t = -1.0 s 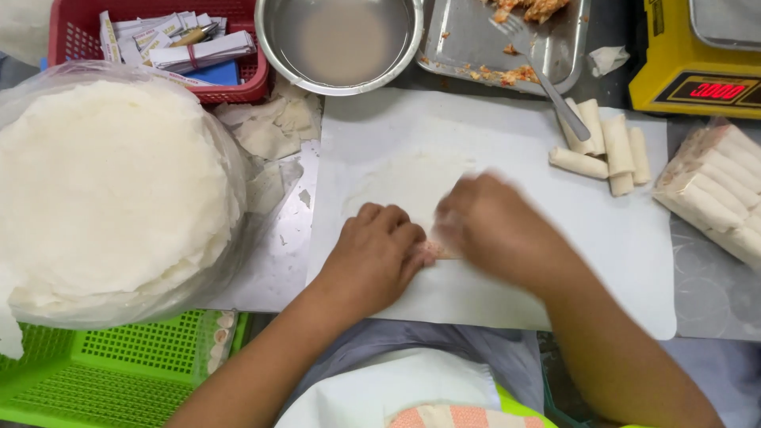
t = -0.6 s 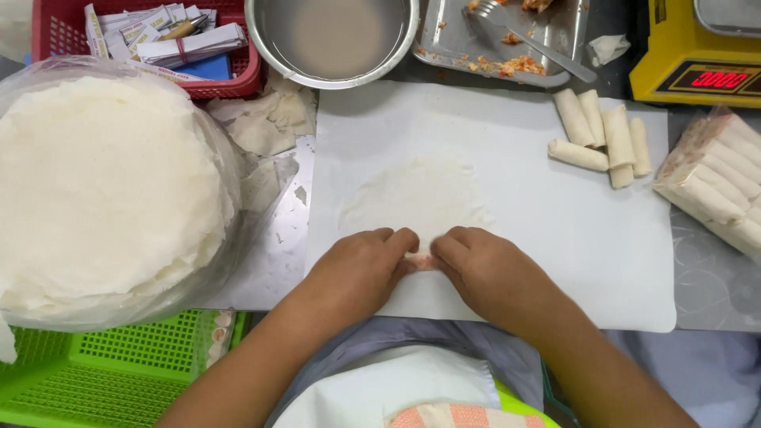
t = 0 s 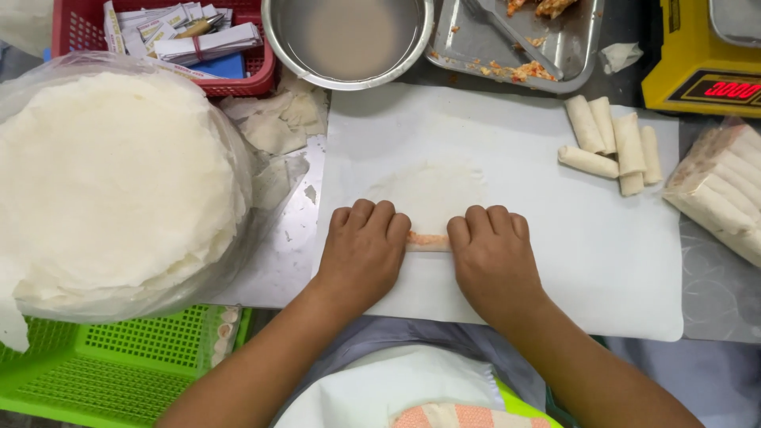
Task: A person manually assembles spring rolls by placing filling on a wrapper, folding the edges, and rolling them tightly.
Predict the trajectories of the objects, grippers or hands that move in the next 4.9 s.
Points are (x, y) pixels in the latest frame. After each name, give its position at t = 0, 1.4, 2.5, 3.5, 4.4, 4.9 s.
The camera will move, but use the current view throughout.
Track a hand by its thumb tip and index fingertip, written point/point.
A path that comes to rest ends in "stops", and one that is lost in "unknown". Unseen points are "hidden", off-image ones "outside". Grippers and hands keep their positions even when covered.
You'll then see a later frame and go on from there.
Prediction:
spring roll wrapper with filling: (427, 214) (431, 211) (435, 202) (423, 238) (427, 235) (426, 226)
left hand: (398, 233)/(393, 239) (416, 255)/(445, 235) (428, 231)/(427, 216) (414, 265)/(419, 247) (415, 259)/(417, 246) (415, 226)/(414, 224)
right hand: (461, 237)/(462, 237) (442, 267)/(433, 257) (452, 180)/(462, 171) (523, 201)/(426, 211) (460, 259)/(445, 241) (437, 243)/(435, 238)

